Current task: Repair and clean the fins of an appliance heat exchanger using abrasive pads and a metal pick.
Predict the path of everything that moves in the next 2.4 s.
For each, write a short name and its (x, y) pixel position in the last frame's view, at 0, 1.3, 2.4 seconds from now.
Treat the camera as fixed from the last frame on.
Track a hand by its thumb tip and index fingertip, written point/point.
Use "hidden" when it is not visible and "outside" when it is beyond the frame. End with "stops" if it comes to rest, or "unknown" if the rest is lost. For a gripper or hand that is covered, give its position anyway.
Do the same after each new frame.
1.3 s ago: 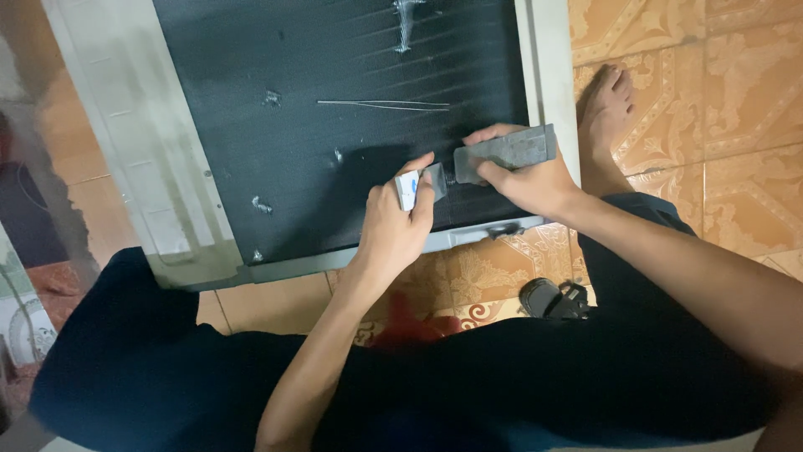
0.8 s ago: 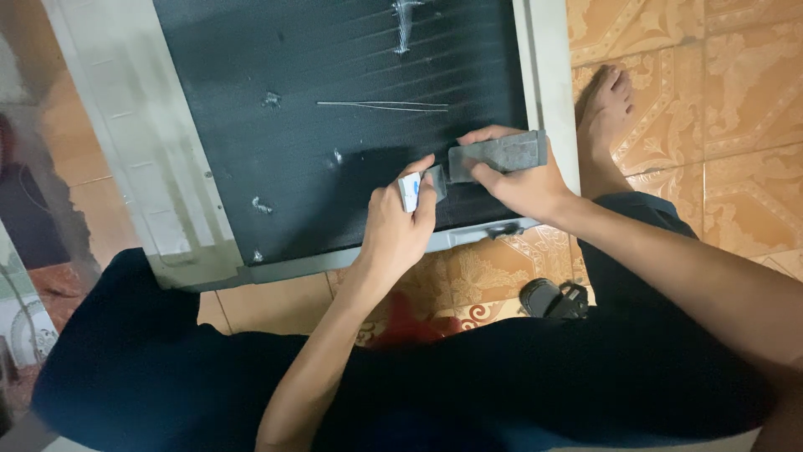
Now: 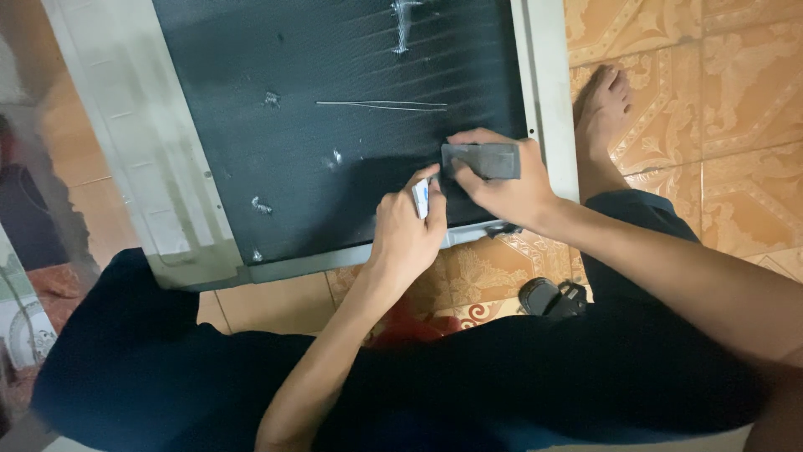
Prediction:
long plain gray abrasive pad: (482, 161) (470, 181) (510, 132)
left hand: (433, 190)/(442, 170) (437, 186)/(439, 166) (421, 187)/(427, 159)
right hand: (462, 167)/(452, 147) (451, 187)/(437, 173) (490, 138)/(477, 123)

